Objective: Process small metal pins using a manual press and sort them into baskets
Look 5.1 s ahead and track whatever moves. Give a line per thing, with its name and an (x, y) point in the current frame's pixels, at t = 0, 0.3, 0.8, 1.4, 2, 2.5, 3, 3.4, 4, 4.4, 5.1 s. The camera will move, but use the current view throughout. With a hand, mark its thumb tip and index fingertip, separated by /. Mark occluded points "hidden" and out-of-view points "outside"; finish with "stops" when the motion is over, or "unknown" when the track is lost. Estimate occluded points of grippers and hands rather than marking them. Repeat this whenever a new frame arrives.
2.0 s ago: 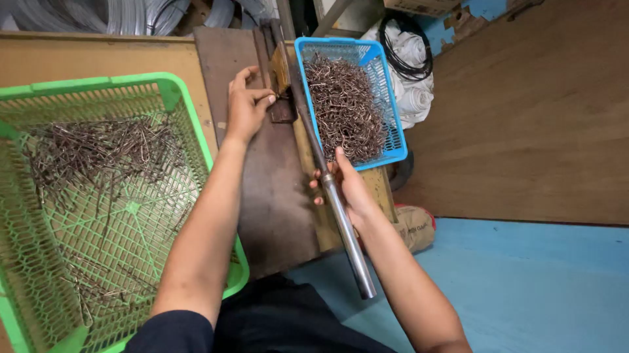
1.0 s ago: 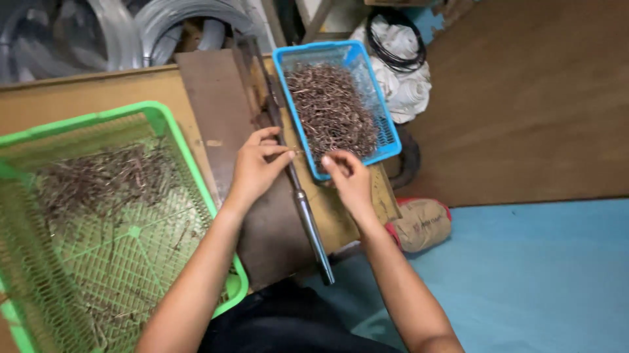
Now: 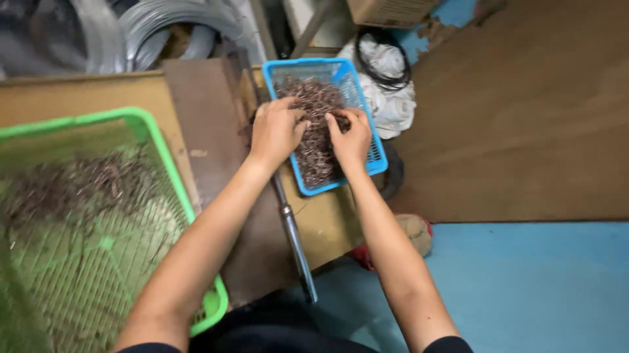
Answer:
copper wire pin: hidden hidden hidden hidden (62, 257) (210, 234) (219, 162) (226, 122) (224, 116) (226, 117) (234, 114)
left hand: (305, 126)/(303, 118) (171, 200)/(171, 193) (34, 311)/outside outside (32, 275)/(34, 262) (193, 247)/(192, 235) (204, 173)/(203, 169) (211, 128)/(208, 124) (208, 124)/(206, 119) (208, 124)/(200, 115) (224, 116)/(220, 111)
right hand: (326, 117)/(336, 114) (209, 175)/(210, 163) (43, 290)/(44, 272) (12, 268)/(23, 259) (85, 251)/(86, 245) (225, 229)/(223, 226) (266, 203)/(276, 195) (268, 203)/(269, 207) (270, 192)/(266, 206) (270, 193)/(266, 205) (273, 196)/(269, 209)

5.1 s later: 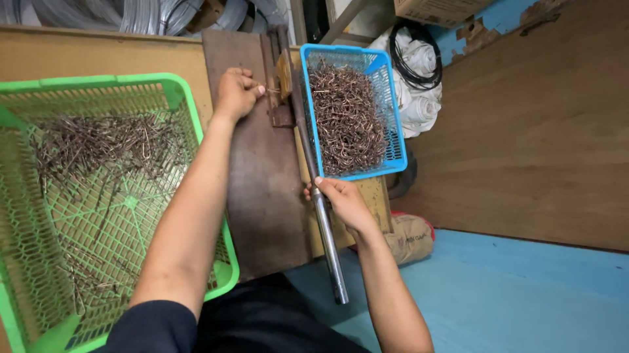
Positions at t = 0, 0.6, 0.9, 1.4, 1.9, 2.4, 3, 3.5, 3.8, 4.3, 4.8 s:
steel press lever: (316, 191) (316, 193) (311, 197) (307, 198) (307, 200) (308, 196) (304, 203) (299, 202) (299, 201) (302, 197) (322, 178)
copper wire pin: (273, 91) (277, 97) (284, 97) (292, 97) (292, 98) (292, 95) (286, 94) (274, 95) (277, 94) (281, 99) (281, 103)
left hand: (263, 92)/(260, 86) (269, 98)/(267, 93) (278, 97)/(275, 93) (280, 100)/(279, 96) (281, 101)/(280, 98) (281, 98)/(279, 95) (274, 96)/(274, 94) (266, 96)/(268, 93) (271, 97)/(271, 90) (273, 100)/(273, 95) (272, 105)/(273, 99)
right hand: (314, 177)/(308, 188) (310, 178)/(302, 185) (309, 183)/(303, 190) (302, 185)/(297, 196) (300, 185)/(295, 197) (312, 178)/(291, 195) (304, 173)/(295, 208) (297, 174)/(292, 204) (298, 173)/(292, 205) (320, 178)/(303, 192) (342, 153)/(318, 172)

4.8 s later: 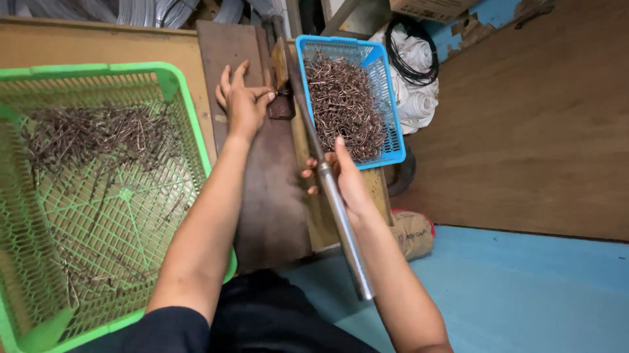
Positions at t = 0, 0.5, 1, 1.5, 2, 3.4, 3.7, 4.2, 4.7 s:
steel press lever: (323, 169) (316, 182) (295, 194) (290, 196) (290, 196) (290, 196) (290, 196) (290, 196) (300, 197)
copper wire pin: (281, 94) (275, 118) (272, 129) (348, 166) (375, 148) hidden hidden hidden hidden
copper wire pin: hidden hidden hidden hidden hidden (107, 243) (146, 216) (254, 152) (253, 102)
left hand: (272, 96)/(273, 90) (267, 120)/(264, 116) (265, 136)/(264, 133) (340, 167)/(341, 162) (362, 153)/(364, 143) (99, 254)/(94, 240) (132, 230)/(129, 220) (234, 159)/(232, 153) (237, 106)/(235, 104)
right hand: (344, 139)/(319, 160) (336, 151)/(312, 177) (292, 190)/(295, 186) (356, 171)/(360, 169) (378, 151)/(385, 150) (118, 240)/(115, 238) (160, 209)/(160, 208) (297, 188)/(303, 184) (310, 182)/(300, 192)

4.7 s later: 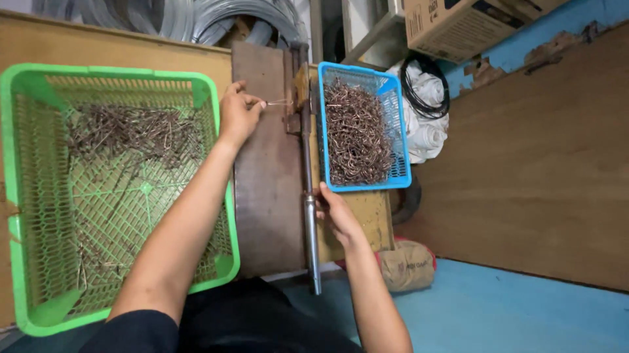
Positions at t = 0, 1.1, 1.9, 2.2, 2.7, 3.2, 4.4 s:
steel press lever: (310, 199) (318, 192) (308, 199) (307, 202) (304, 208) (307, 206) (323, 188)
copper wire pin: (278, 103) (293, 102) (303, 103) (303, 101) (302, 103) (298, 102) (304, 101)
left hand: (263, 105)/(262, 103) (287, 103)/(285, 98) (289, 104)/(292, 102) (286, 103)/(289, 101) (288, 100)/(289, 65) (287, 100)/(289, 95) (299, 103)/(301, 97)
right hand: (322, 184)/(311, 193) (328, 176)/(317, 181) (313, 183)/(295, 189) (314, 171)/(302, 203) (308, 177)/(297, 211) (307, 177)/(302, 205) (350, 168)/(327, 179)

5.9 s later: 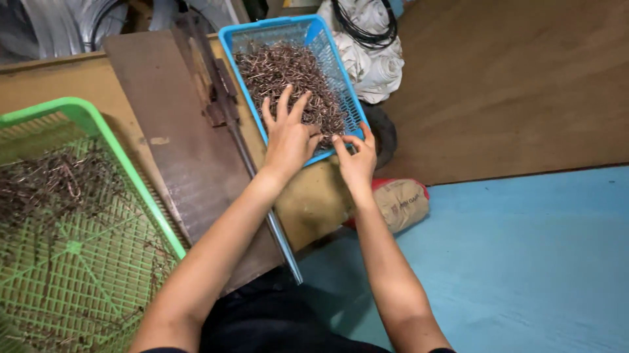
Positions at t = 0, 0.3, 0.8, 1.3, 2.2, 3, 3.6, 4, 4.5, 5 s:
steel press lever: (263, 199) (263, 199) (263, 199) (263, 199) (263, 199) (257, 188) (262, 180) (259, 180) (259, 190) (256, 190)
copper wire pin: hidden hidden hidden hidden (85, 258) (175, 113) (184, 97) (197, 96) (214, 94) (211, 90)
left hand: (319, 140)/(318, 134) (328, 142)/(327, 136) (171, 233)/(171, 228) (34, 311)/(32, 301) (80, 270)/(74, 260) (158, 121)/(156, 118) (170, 104)/(168, 102) (185, 101)/(183, 97) (206, 99)/(202, 95) (200, 97)/(197, 95)
right hand: (335, 139)/(340, 139) (349, 141)/(354, 137) (255, 179)/(252, 173) (110, 267)/(100, 249) (91, 254)/(93, 250) (254, 182)/(249, 183) (257, 174)/(252, 174) (255, 175)/(252, 173) (247, 188)/(248, 183) (244, 176)/(237, 185)

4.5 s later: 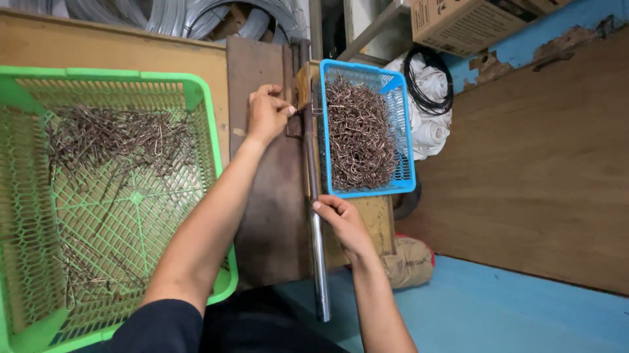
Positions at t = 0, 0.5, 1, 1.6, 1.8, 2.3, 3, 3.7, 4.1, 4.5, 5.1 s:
steel press lever: (314, 207) (309, 206) (306, 209) (304, 208) (300, 208) (302, 207) (308, 201) (326, 191) (320, 197) (306, 206) (316, 207)
copper wire pin: (303, 110) (303, 106) (303, 105) (291, 102) (290, 102) (293, 103) (297, 102) (295, 109) (283, 130) (278, 126) (381, 169)
left hand: (294, 111)/(292, 107) (292, 109)/(290, 107) (288, 106)/(288, 105) (282, 104)/(282, 103) (282, 104)/(284, 96) (285, 105)/(286, 102) (292, 105)/(290, 102) (290, 111)/(290, 105) (274, 132)/(271, 128) (266, 129)/(267, 129) (373, 170)/(372, 164)
right hand: (315, 205)/(314, 200) (313, 192)/(300, 197) (314, 179)/(303, 211) (306, 184)/(298, 215) (304, 185)/(294, 218) (306, 183)/(296, 213) (315, 184)/(306, 195) (348, 168)/(330, 186) (341, 174)/(327, 190) (306, 197)/(305, 200) (389, 172)/(391, 172)

